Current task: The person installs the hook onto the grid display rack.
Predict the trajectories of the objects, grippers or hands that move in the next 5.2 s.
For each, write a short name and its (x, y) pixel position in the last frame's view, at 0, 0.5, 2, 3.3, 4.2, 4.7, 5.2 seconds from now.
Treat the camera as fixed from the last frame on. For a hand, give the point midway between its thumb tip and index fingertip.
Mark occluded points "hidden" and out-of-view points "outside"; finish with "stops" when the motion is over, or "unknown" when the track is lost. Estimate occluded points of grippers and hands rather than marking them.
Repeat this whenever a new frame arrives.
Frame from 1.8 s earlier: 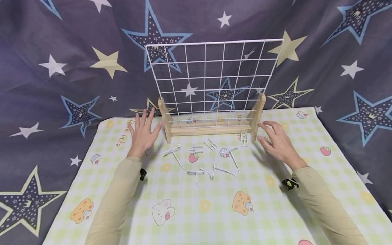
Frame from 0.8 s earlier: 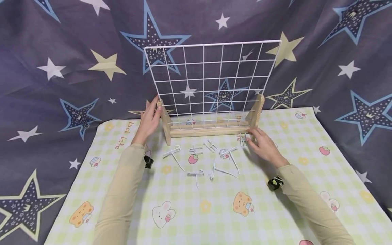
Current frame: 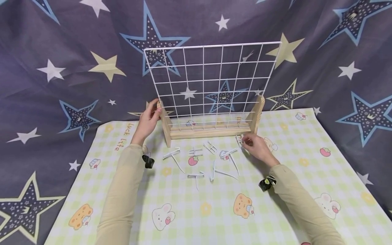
white metal hook: (239, 142) (236, 143) (235, 129) (238, 103) (248, 86) (248, 79) (245, 81)
right hand: (237, 142) (231, 141) (233, 128) (237, 104) (247, 85) (248, 78) (244, 80)

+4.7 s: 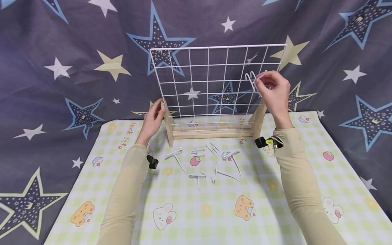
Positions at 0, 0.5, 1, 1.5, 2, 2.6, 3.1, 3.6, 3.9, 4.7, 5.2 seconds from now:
white metal hook: (252, 80) (249, 83) (251, 82) (248, 87) stops
right hand: (252, 79) (249, 82) (249, 81) (244, 89) (241, 96) (235, 118) (229, 133) (225, 148) (226, 152) (230, 151) (230, 148)

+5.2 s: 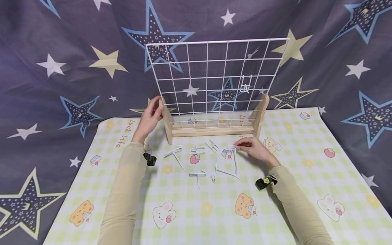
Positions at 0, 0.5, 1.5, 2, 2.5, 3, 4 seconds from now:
long white metal hook: (234, 152) (232, 149) (223, 130) (227, 123) (228, 119) (228, 116) (227, 121)
right hand: (230, 146) (229, 143) (222, 127) (226, 121) (226, 118) (226, 115) (225, 121)

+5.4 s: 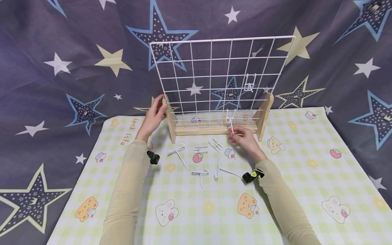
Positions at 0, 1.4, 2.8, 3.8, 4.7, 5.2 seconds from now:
white metal hook: (216, 145) (215, 145) (212, 150) (208, 147) (215, 131) (225, 121)
right hand: (225, 132) (214, 141) (208, 148) (205, 143) (213, 129) (224, 120)

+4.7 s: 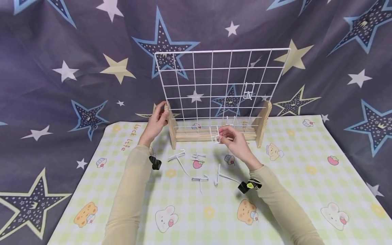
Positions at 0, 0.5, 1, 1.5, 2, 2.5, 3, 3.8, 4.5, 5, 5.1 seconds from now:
white metal hook: (216, 136) (225, 127) (239, 118) (259, 107) (272, 97) (270, 98) (271, 97) (278, 74) (274, 78) stops
right hand: (213, 135) (224, 126) (237, 117) (257, 107) (270, 99) (269, 98) (269, 98) (275, 75) (270, 82) (263, 104) (261, 108)

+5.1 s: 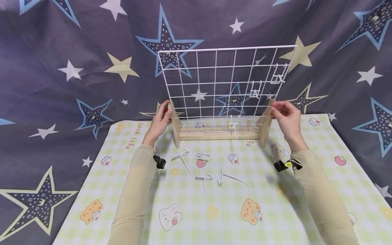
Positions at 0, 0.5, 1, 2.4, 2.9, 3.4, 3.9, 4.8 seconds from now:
long white metal hook: (227, 175) (227, 175) (227, 175) (225, 174) (222, 173) (221, 170) (219, 168) (218, 158)
right hand: (266, 107) (255, 125) (246, 142) (216, 166) (218, 167) (218, 163) (217, 162) (216, 155)

